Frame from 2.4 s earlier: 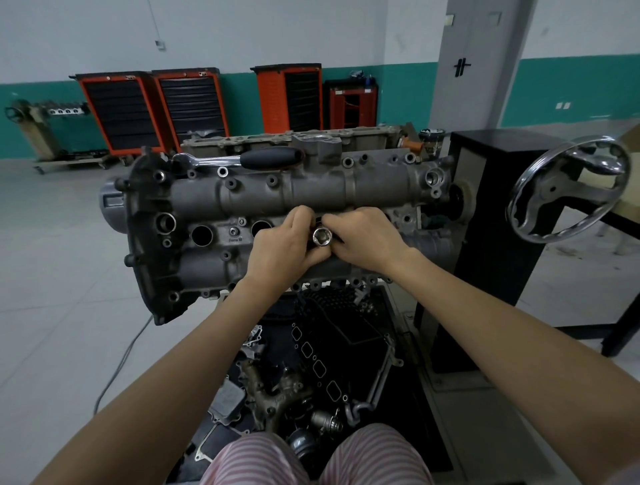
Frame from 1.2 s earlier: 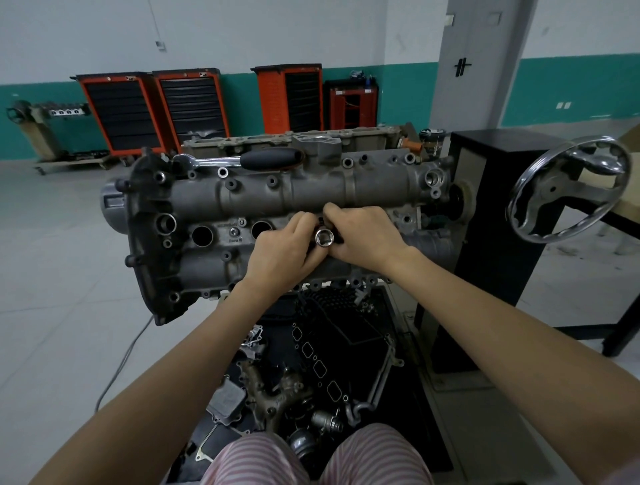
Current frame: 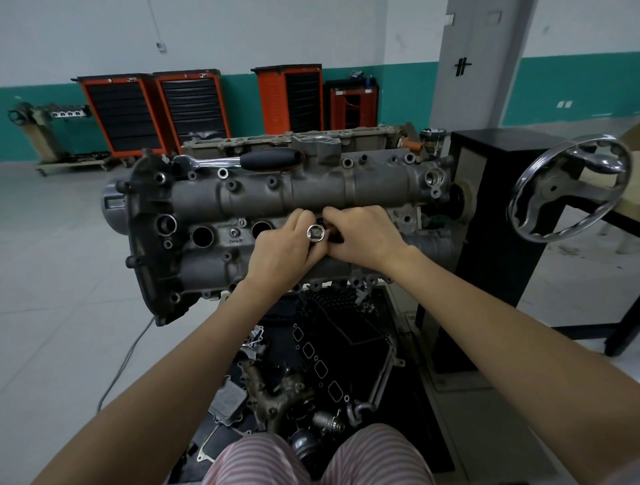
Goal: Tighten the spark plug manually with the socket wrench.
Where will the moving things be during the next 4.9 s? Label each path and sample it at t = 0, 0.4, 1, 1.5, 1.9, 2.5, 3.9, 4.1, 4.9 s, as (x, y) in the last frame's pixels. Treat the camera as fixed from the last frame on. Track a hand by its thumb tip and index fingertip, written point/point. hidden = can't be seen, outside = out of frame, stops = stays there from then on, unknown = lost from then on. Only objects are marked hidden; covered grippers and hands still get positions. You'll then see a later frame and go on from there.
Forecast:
right hand: (323, 235)/(332, 226) (332, 235)/(340, 237) (333, 234)/(337, 235) (324, 232)/(335, 227) (328, 233)/(339, 235) (327, 232)/(337, 233) (323, 234)/(331, 223) (324, 230)/(332, 224) (329, 234)/(338, 232)

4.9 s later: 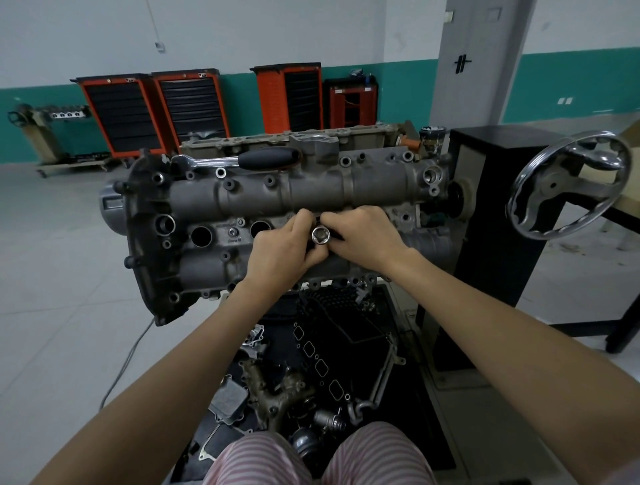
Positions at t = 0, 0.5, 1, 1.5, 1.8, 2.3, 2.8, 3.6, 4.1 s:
left hand: (324, 234)/(306, 230) (324, 229)/(304, 234) (325, 226)/(306, 233) (322, 231)/(309, 227) (335, 230)/(324, 224) (324, 246)/(319, 200) (317, 190)/(359, 182) (325, 250)/(319, 220) (302, 183)/(334, 169)
right hand: (328, 233)/(337, 231) (321, 231)/(328, 218) (327, 230)/(335, 231) (328, 233)/(336, 230) (327, 233)/(336, 235) (324, 245)/(327, 200) (326, 267)/(320, 233) (311, 203)/(296, 177) (325, 241)/(320, 213)

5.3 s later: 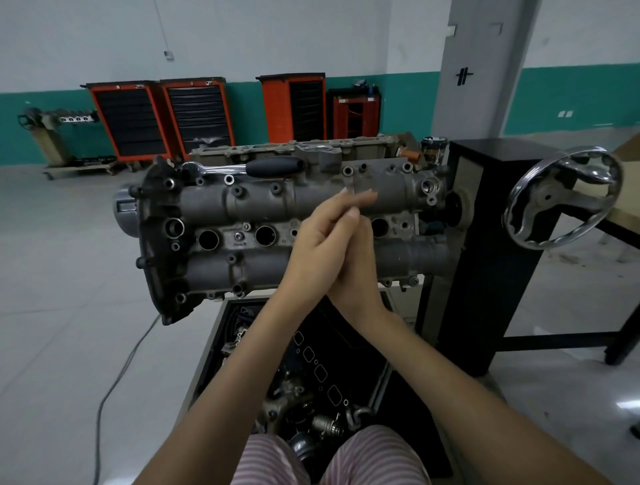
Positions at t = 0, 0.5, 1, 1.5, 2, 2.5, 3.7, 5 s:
left hand: (352, 209)/(375, 193) (355, 238)/(333, 215) (328, 221)/(316, 245) (336, 216)/(314, 258) (343, 217)/(312, 254) (338, 221)/(318, 252) (328, 229)/(317, 234) (323, 230)/(314, 225)

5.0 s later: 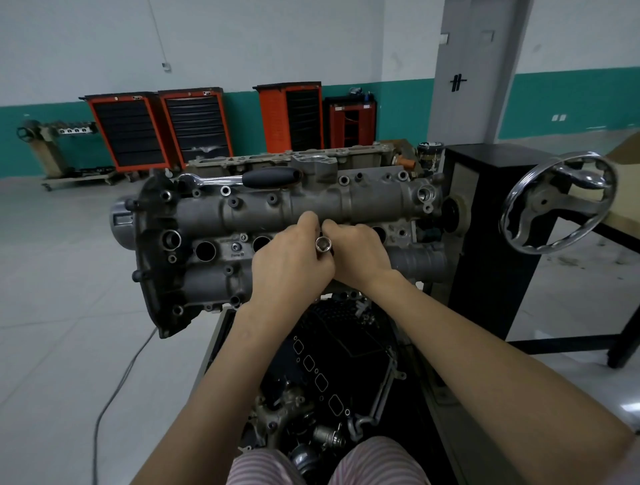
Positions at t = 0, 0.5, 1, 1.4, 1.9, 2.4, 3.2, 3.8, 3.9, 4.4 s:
left hand: (320, 240)/(311, 235) (324, 241)/(313, 242) (324, 240)/(313, 242) (325, 236)/(312, 262) (326, 239)/(313, 256) (325, 235)/(310, 256) (343, 241)/(318, 262) (328, 232)/(306, 266) (325, 236)/(310, 255) (330, 229)/(307, 262)
right hand: (321, 241)/(331, 239) (322, 243)/(331, 238) (326, 246)/(333, 248) (331, 249)/(337, 252) (326, 243)/(335, 254) (326, 239)/(333, 249) (327, 245)/(337, 255) (328, 242)/(335, 257) stops

